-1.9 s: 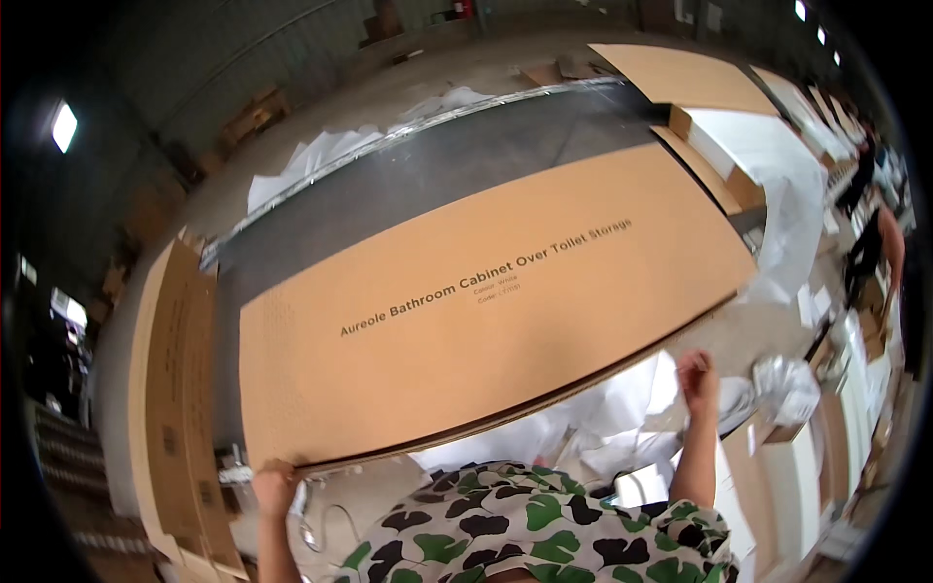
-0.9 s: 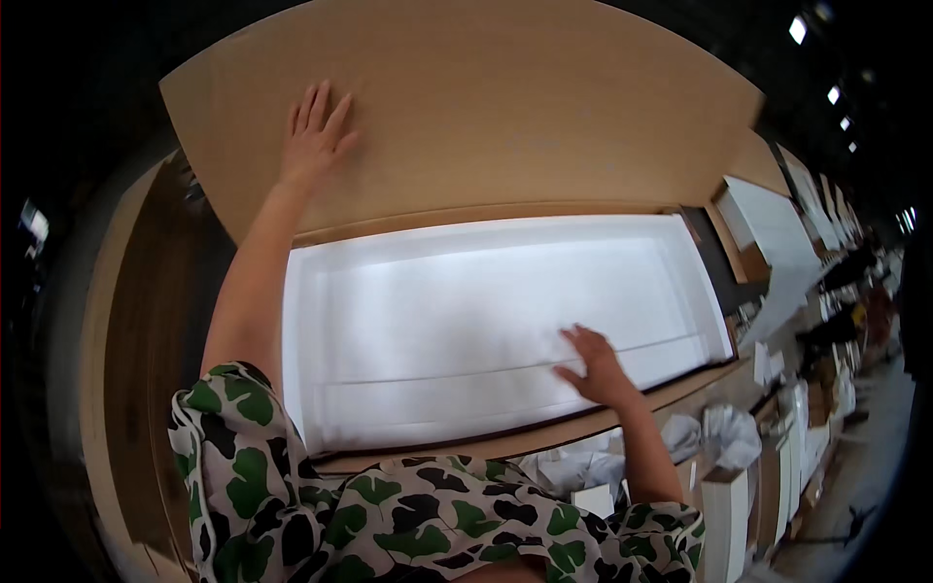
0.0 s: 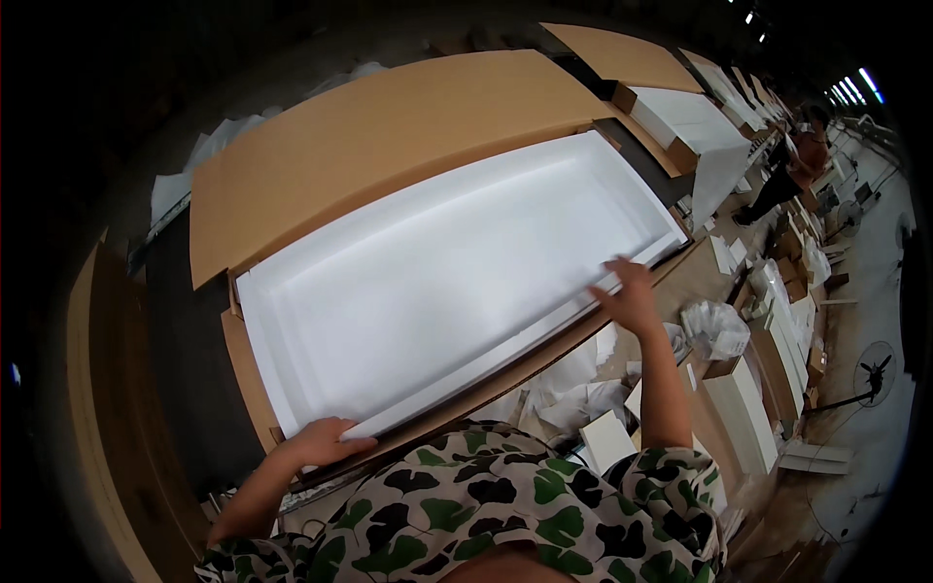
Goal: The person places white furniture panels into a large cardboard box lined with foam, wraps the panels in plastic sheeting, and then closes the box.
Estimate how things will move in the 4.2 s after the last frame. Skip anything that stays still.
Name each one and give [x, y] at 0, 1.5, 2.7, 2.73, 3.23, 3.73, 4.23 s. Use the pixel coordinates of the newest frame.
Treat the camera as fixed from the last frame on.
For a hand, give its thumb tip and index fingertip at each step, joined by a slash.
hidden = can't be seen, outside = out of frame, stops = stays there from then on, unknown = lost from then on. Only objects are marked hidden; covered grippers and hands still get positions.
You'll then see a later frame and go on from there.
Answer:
large foam-lined cardboard box: [452, 270] [470, 229] [634, 186] stops
stack of long white panels: [612, 445] [612, 445] [612, 445] [612, 445] [609, 488] [620, 487] [663, 434]
thin translucent foam wrap strip: hidden [714, 504] [714, 504] [714, 504] [714, 504] [695, 516] [711, 497]
left hand: [372, 442]/[363, 433] [354, 227]/[335, 208] [693, 369]/[695, 366] [687, 391]/[688, 389] [598, 419]/[605, 417] [639, 444]/[628, 436] [656, 403]/[647, 395]
right hand: [604, 295]/[624, 274] [613, 524]/[607, 533] [614, 477]/[606, 480] [615, 472]/[606, 475] [592, 467]/[578, 466] [612, 490]/[601, 481] [653, 446]/[640, 445]

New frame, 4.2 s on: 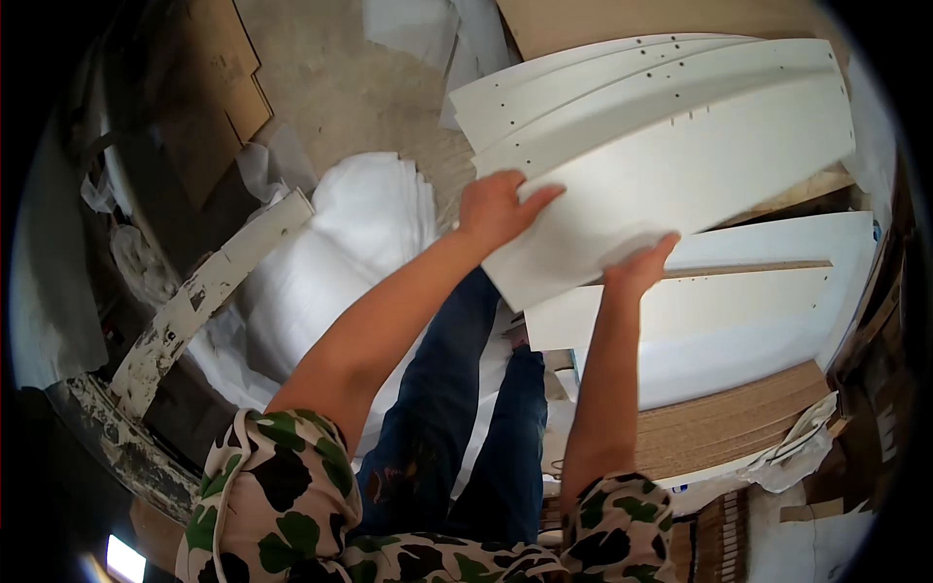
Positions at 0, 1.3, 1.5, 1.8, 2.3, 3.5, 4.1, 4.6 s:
stack of long white panels: [671, 175] outside outside outside outside [225, 578] [231, 577] outside
thin translucent foam wrap strip: [872, 146] [896, 245] [878, 330] [709, 430] hidden [74, 451] [87, 445] [74, 199]
left hand: [558, 196]/[524, 199] outside outside outside [307, 573]/[314, 559] [322, 547]/[305, 549] [317, 544]/[301, 544] [214, 534]/[198, 529]
right hand: [676, 234]/[652, 230] [708, 486]/[672, 435] [664, 465]/[617, 429] outside/[275, 495] [113, 564]/[104, 536] [186, 509]/[198, 496] [191, 505]/[210, 498] [93, 449]/[80, 436]

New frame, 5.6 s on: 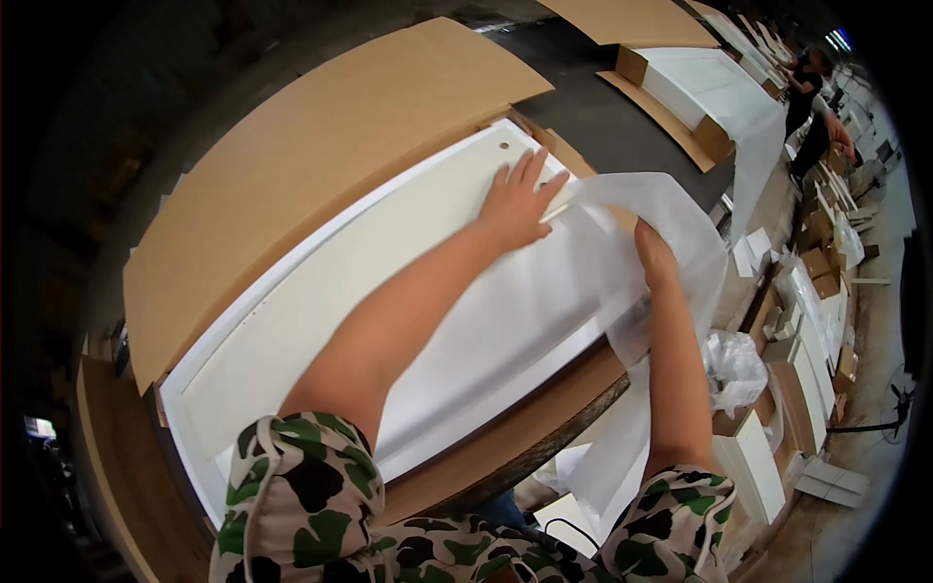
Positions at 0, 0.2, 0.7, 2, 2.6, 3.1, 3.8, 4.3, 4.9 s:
large foam-lined cardboard box: [394, 299] [394, 299] [394, 299] [350, 283] [363, 284] [404, 290] [356, 249] stops
stack of long white panels: [357, 270] [349, 293] [347, 310] [336, 294] stops
thin translucent foam wrap strip: [663, 248] [635, 244] [658, 234] [672, 246] [714, 274] [720, 393] [716, 241] stops
left hand: [547, 219]/[560, 179] [500, 261]/[510, 224] [357, 355]/[347, 321] [350, 516]/[334, 514] [351, 506]/[335, 506] [359, 515]/[344, 504] [362, 519]/[360, 492] [350, 479]/[341, 452] [400, 503]/[376, 487]
right hand: [625, 225]/[635, 210] [596, 224]/[610, 205] [607, 200]/[615, 195] [659, 246]/[689, 199] [697, 261]/[720, 234] [738, 504]/[739, 491] outside [576, 575]/[580, 575] [632, 487]/[632, 489]

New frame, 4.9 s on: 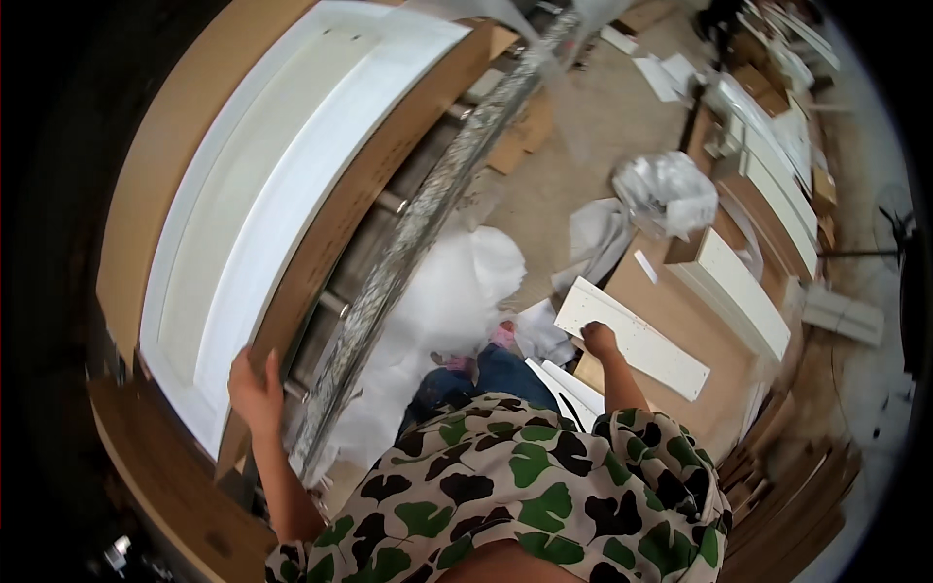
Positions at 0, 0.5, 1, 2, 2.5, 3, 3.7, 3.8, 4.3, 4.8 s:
small white foam block: hidden hidden hidden hidden [667, 223] [729, 200] [761, 204] [763, 203] [771, 187] [762, 151]
left hand: [269, 356]/[250, 346] [521, 528]/[635, 442] [722, 132]/[720, 132] [606, 165]/[605, 165] [615, 147]/[611, 147] [669, 92]/[660, 92] [754, 183]/[759, 183] [758, 183]/[764, 181] [773, 176]/[764, 171] [772, 149]/[764, 144]
right hand: [581, 329]/[584, 332] [611, 392]/[612, 400] [662, 215]/[659, 220] [683, 205]/[675, 205] [651, 210]/[658, 238] [730, 208]/[727, 208] [760, 192]/[753, 198] [763, 192]/[757, 199] [768, 172]/[762, 178] [760, 139]/[756, 148]

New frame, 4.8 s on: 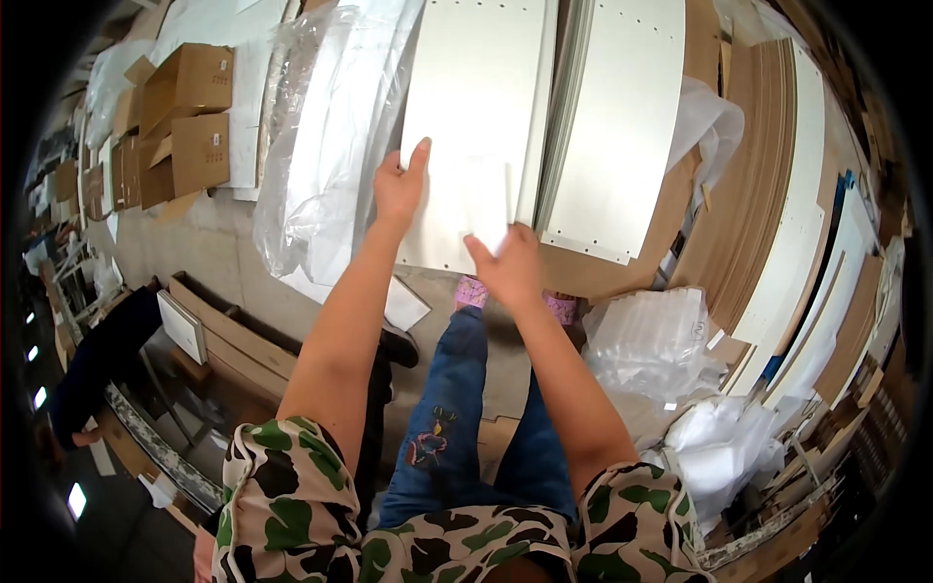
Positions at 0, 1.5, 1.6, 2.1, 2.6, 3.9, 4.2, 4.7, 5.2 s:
small white foam block: [487, 204] [654, 526] [658, 539] outside outside outside outside outside outside
long white panel with drilled holes: [474, 102] [629, 384] [663, 428] outside outside outside outside stops
left hand: [428, 148]/[421, 165] [543, 238]/[553, 237] [585, 302]/[592, 291] unknown
right hand: [472, 242]/[497, 231] [643, 533]/[633, 519] [645, 547]/[637, 532] outside outside outside outside outside outside

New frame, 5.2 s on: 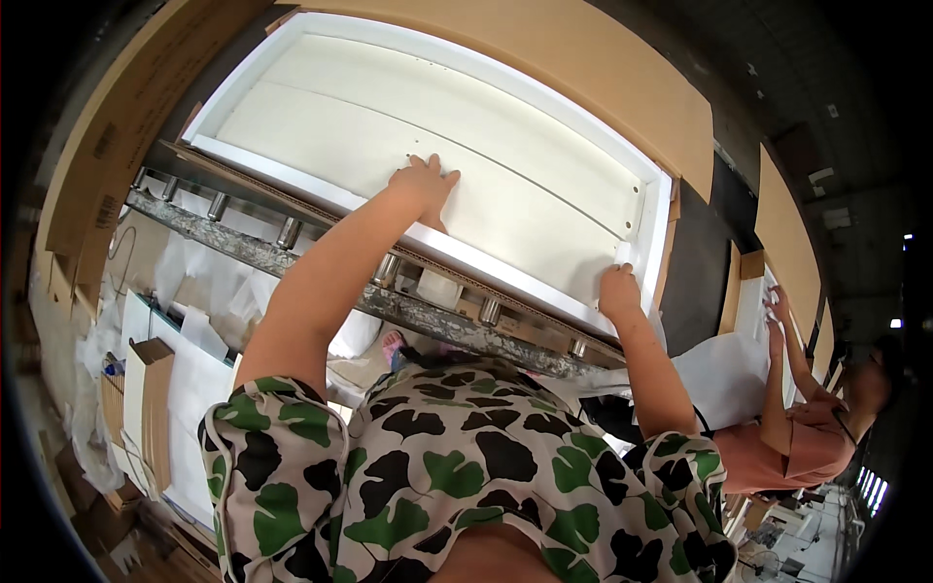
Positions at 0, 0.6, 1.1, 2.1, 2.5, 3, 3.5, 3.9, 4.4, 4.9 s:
small white foam block: [621, 262] [621, 271] [626, 281] hidden hidden hidden hidden hidden hidden hidden
long white panel with drilled holes: [430, 182] [440, 184] [457, 189] hidden hidden hidden hidden hidden hidden [548, 284]
large translucent foam sheet: hidden hidden hidden [250, 268] [250, 268] [250, 268] [235, 244] [212, 308] [259, 407] [397, 412]
left hand: [439, 233]/[456, 169] [444, 239]/[459, 176] [456, 245]/[469, 182] [376, 437]/[375, 436] [310, 467]/[311, 469] [324, 404]/[316, 409] [304, 396]/[295, 397] [276, 401]/[285, 397] [215, 402]/[210, 381] [454, 494]/[444, 485]
right hand: [610, 292]/[615, 281] [620, 282]/[623, 262] [625, 279]/[626, 269] [349, 411]/[339, 405] [270, 409]/[259, 406] [238, 305]/[230, 303] [233, 269]/[231, 266] [228, 334]/[227, 332] [406, 414]/[399, 417] [586, 423]/[588, 412]

